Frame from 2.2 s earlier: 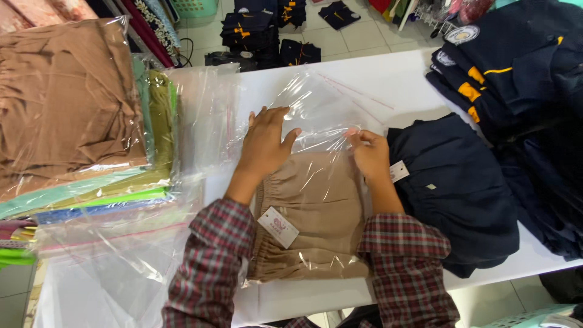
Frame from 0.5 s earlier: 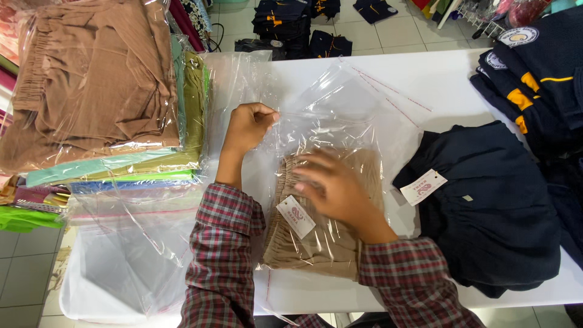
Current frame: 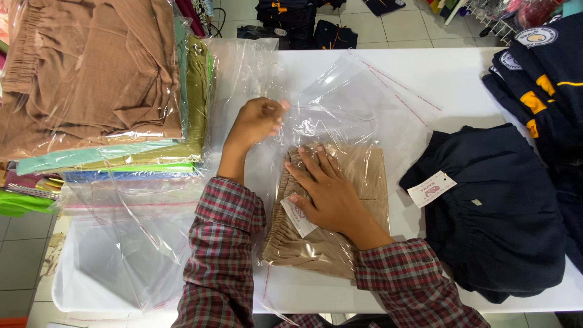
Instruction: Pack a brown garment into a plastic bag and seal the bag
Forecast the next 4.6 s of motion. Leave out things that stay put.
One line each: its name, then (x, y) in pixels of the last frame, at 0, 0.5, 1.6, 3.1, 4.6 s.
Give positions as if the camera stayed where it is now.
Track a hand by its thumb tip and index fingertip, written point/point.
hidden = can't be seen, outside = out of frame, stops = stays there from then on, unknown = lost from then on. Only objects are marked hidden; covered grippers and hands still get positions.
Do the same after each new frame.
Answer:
left hand: (281, 113)/(282, 113) (287, 115)/(288, 113) (275, 110)/(278, 104) (379, 118)/(383, 117) (384, 116)/(392, 116)
right hand: (291, 201)/(287, 169) (287, 209)/(282, 176) (378, 147)/(383, 145) (382, 130)/(378, 122) (385, 126)/(382, 122)

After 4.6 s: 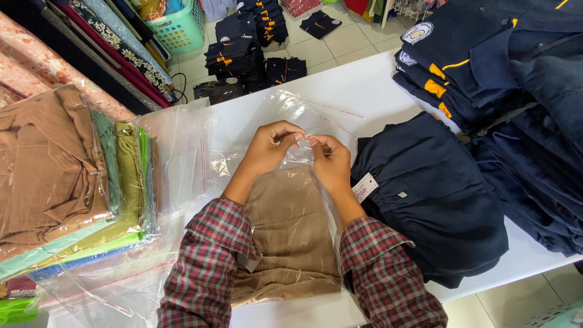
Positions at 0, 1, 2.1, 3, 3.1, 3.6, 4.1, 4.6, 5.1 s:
thin clear adhesive backing strip: hidden hidden hidden (242, 134) (223, 132) (203, 139) (216, 160) hidden hidden
left hand: (300, 140)/(306, 138) (308, 146)/(302, 148) (306, 146)/(302, 146) (201, 101)/(213, 106) (174, 96)/(194, 103) (178, 106)/(180, 107) (220, 146)/(224, 150) (151, 120)/(161, 114) (194, 142)/(197, 138)
right hand: (314, 146)/(311, 143) (315, 148)/(310, 148) (312, 149)/(306, 150) (324, 146)/(318, 143) (325, 145)/(319, 142) (327, 145)/(320, 143) (326, 146)/(322, 143) (330, 142)/(325, 141) (317, 158)/(324, 150)

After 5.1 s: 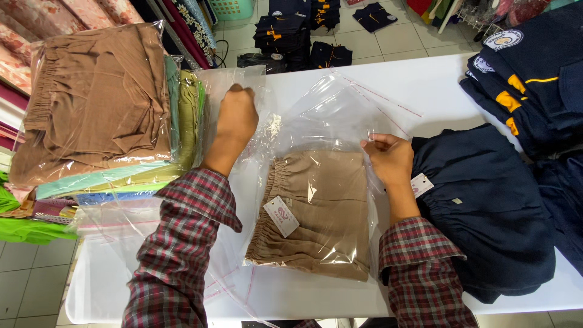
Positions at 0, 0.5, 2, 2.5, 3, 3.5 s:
left hand: (248, 104)/(251, 101) (269, 139)/(268, 136) (264, 147)/(262, 142) (262, 156)/(259, 145) (263, 160)/(260, 152) (304, 183)/(299, 164)
right hand: (364, 147)/(372, 140) (370, 149)/(369, 145) (366, 152)/(370, 144) (371, 158)/(373, 146) (369, 164)/(372, 149) (336, 177)/(336, 155)

